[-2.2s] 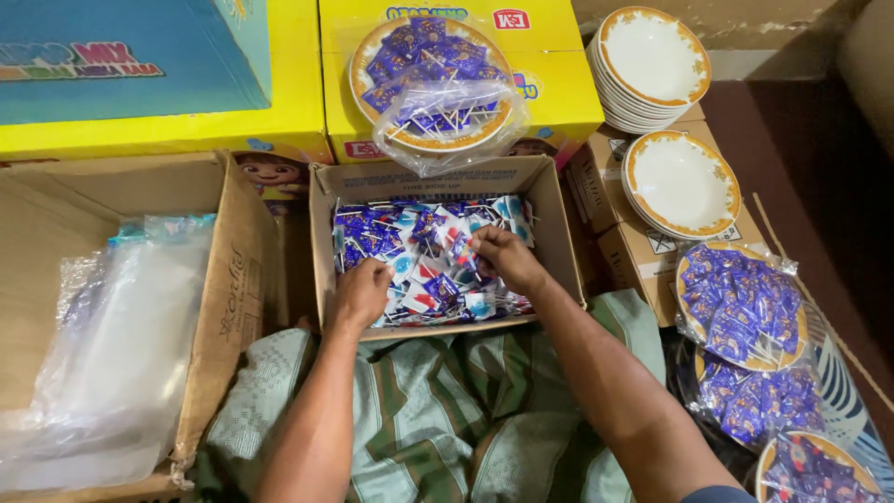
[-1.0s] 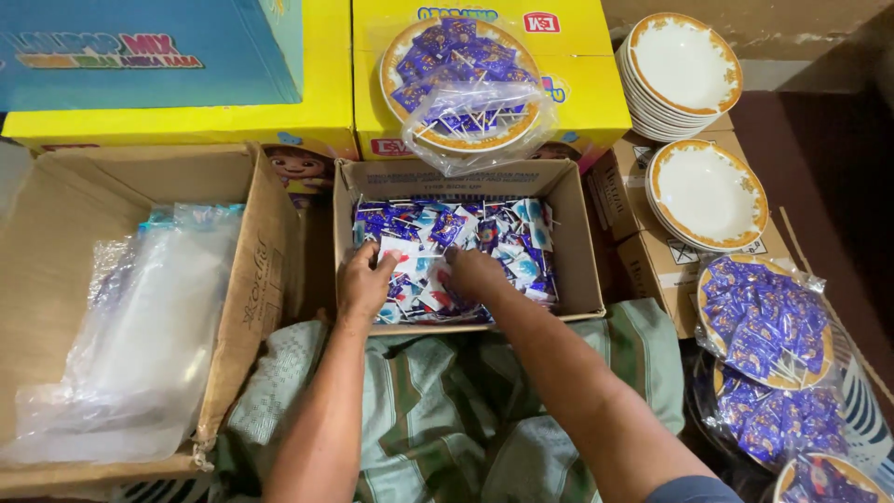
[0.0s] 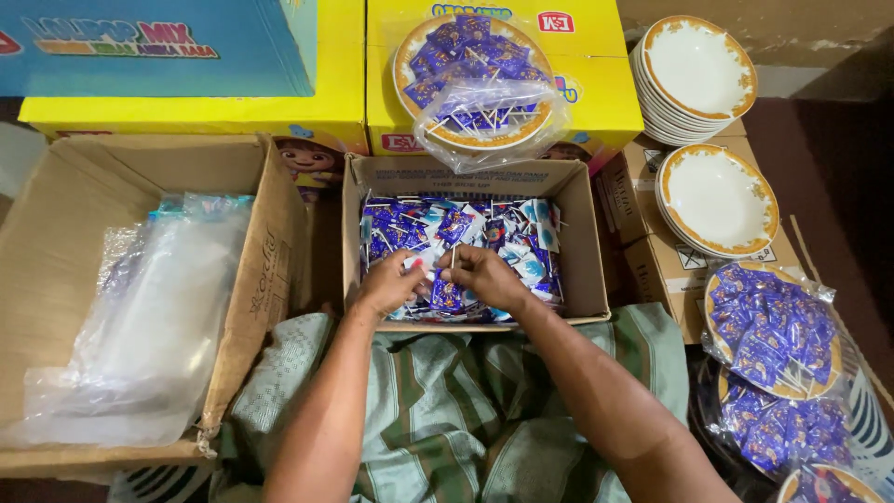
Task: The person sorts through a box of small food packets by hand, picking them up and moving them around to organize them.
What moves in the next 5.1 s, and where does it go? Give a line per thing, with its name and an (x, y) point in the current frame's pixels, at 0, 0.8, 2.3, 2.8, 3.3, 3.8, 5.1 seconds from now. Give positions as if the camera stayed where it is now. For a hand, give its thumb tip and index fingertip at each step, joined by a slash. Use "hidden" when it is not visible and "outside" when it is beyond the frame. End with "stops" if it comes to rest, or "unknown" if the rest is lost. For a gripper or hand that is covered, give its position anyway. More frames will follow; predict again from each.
bunch of purple-wrapped lollipops: (418, 264) (427, 261) (405, 254) (411, 262) (413, 263) (402, 251) (413, 255)
left hand: (423, 270)/(422, 260) (420, 277)/(429, 249) (394, 252)/(394, 232) (402, 250)/(405, 245) (420, 259)/(416, 254) (395, 244)/(387, 246) (401, 255)/(397, 237)
right hand: (441, 276)/(437, 266) (447, 278)/(447, 265) (457, 253)/(452, 252) (487, 255)/(481, 245) (461, 253)/(461, 264) (448, 303)/(444, 310) (481, 241)/(492, 224)

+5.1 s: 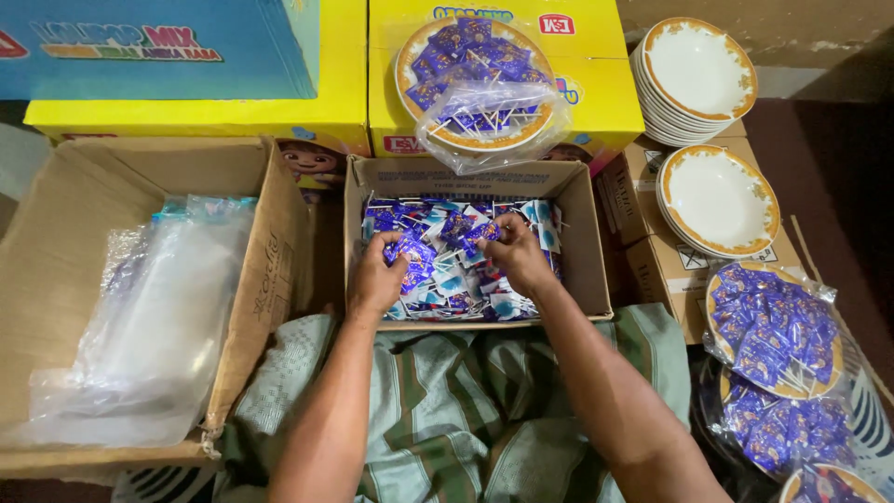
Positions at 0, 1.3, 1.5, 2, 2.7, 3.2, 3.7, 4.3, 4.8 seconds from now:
bunch of purple-wrapped lollipops: (413, 257) (429, 264) (427, 262) (433, 268) (512, 179) (480, 97) hidden hidden hidden
left hand: (401, 257)/(398, 239) (414, 257)/(411, 249) (411, 255)/(408, 247) (420, 261)/(423, 237) (441, 153)/(406, 115) (432, 122)/(429, 118) (435, 140)/(424, 126) (409, 182)/(405, 166) (367, 234)/(375, 228)
right hand: (481, 243)/(492, 226) (449, 278)/(457, 296) (452, 273)/(455, 290) (451, 287)/(452, 297) (525, 210)/(523, 227) (484, 121)/(480, 134) (501, 151)/(500, 124) (477, 143)/(478, 131) (400, 289)/(394, 281)

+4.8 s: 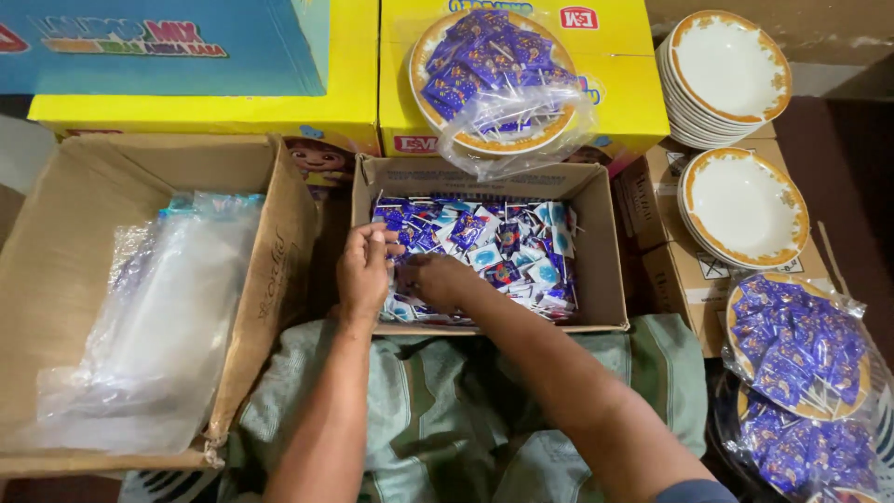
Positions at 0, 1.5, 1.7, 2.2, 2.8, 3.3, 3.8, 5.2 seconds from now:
bunch of purple-wrapped lollipops: hidden (485, 240) (489, 239) (444, 264) (436, 259) (443, 274) (441, 271) (426, 244)
left hand: (376, 234)/(385, 227) (419, 257)/(419, 261) (426, 269)/(428, 267) (442, 291)/(429, 268) (423, 263)/(420, 257) (431, 280)/(439, 260) (435, 290)/(444, 267) (423, 262)/(405, 232)
right hand: (409, 289)/(402, 280) (496, 255)/(483, 244) (503, 252)/(496, 232) (460, 270)/(459, 211) (469, 267)/(464, 250) (483, 256)/(476, 238) (473, 273)/(466, 264) (475, 266)/(477, 257)

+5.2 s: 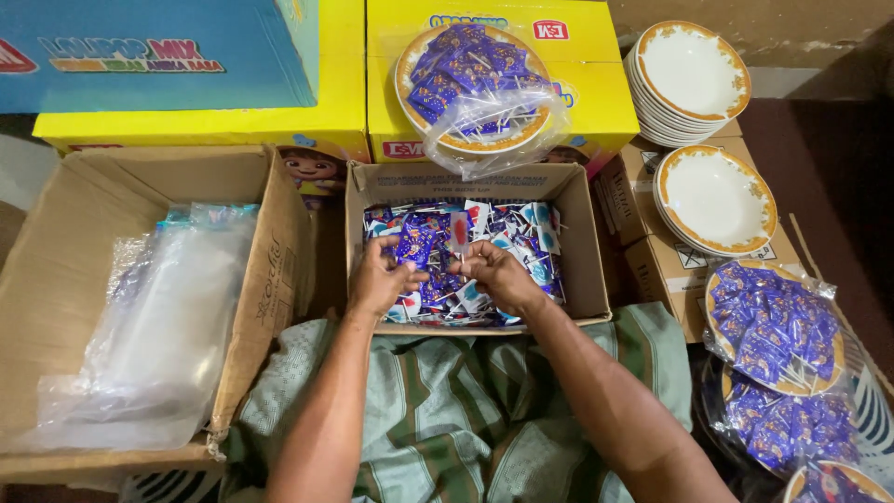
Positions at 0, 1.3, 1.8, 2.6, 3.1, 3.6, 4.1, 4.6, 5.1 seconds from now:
bunch of purple-wrapped lollipops: (413, 246) (400, 246) (411, 246) (404, 247) (414, 251) (409, 245) (405, 245) (407, 244) (425, 229)
left hand: (411, 263)/(393, 236) (410, 263)/(407, 263) (413, 264)/(408, 266) (406, 263)/(403, 266) (406, 266)/(399, 268) (405, 261)/(397, 256) (400, 259)/(391, 256) (397, 258)/(390, 256) (414, 249)/(405, 245)
right hand: (461, 265)/(463, 257) (489, 270)/(486, 261) (438, 251)/(439, 255) (496, 286)/(497, 265) (452, 268)/(450, 251) (422, 256)/(424, 243) (464, 266)/(465, 249) (501, 239)/(512, 226) (447, 259)/(447, 252)

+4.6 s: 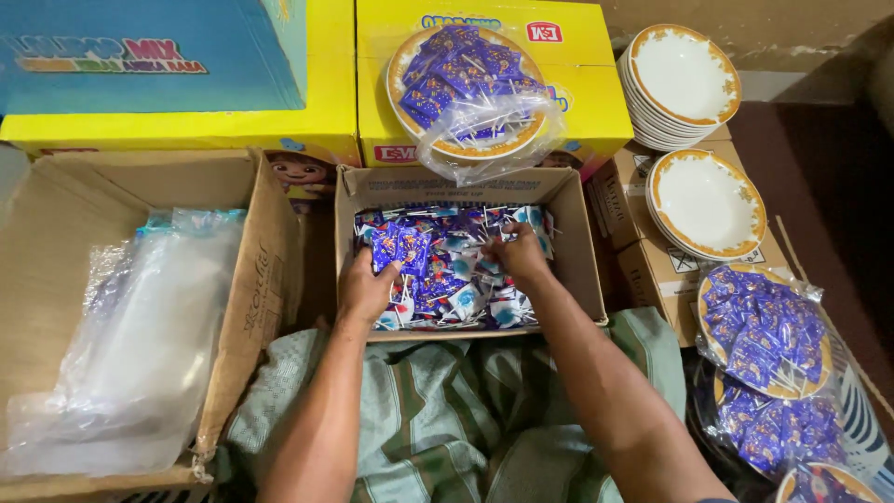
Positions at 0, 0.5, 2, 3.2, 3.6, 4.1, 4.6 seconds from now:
bunch of purple-wrapped lollipops: (400, 249) (419, 233) (429, 265) (478, 109) hidden hidden hidden
left hand: (389, 263)/(382, 261) (407, 253)/(398, 249) (426, 257)/(411, 237) (448, 140)/(435, 133) (446, 161)/(430, 137) (445, 166)/(430, 140) (446, 171)/(429, 146)
right hand: (495, 243)/(506, 229) (441, 264)/(441, 257) (450, 282)/(447, 286) (506, 126)/(499, 147) (473, 156)/(498, 141) (457, 175)/(452, 145) (470, 149)/(476, 146)

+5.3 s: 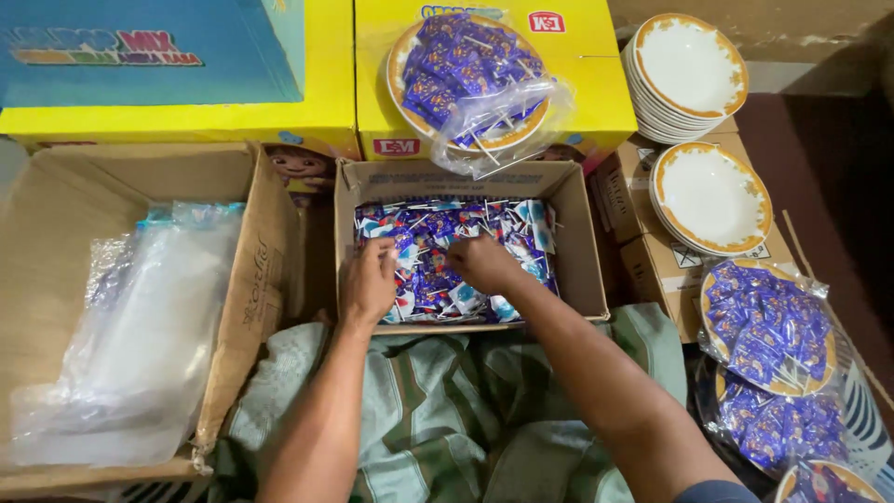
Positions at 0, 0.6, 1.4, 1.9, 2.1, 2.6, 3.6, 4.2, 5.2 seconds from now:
bunch of purple-wrapped lollipops: hidden hidden hidden (434, 259) (424, 257) (397, 238) (405, 243) (425, 266) (402, 247)
left hand: (393, 254)/(394, 244) (396, 254)/(394, 254) (405, 259)/(399, 263) (421, 280)/(412, 259) (421, 273)/(422, 272) (394, 258)/(397, 259) (399, 261)/(402, 254) (407, 277)/(407, 249) (398, 258)/(391, 247)
right hand: (445, 262)/(452, 264) (462, 258)/(465, 256) (436, 279)/(434, 272) (442, 245)/(445, 241) (437, 253)/(438, 247) (459, 275)/(463, 280) (446, 267)/(440, 235) (438, 277)/(426, 245) (427, 281)/(429, 270)

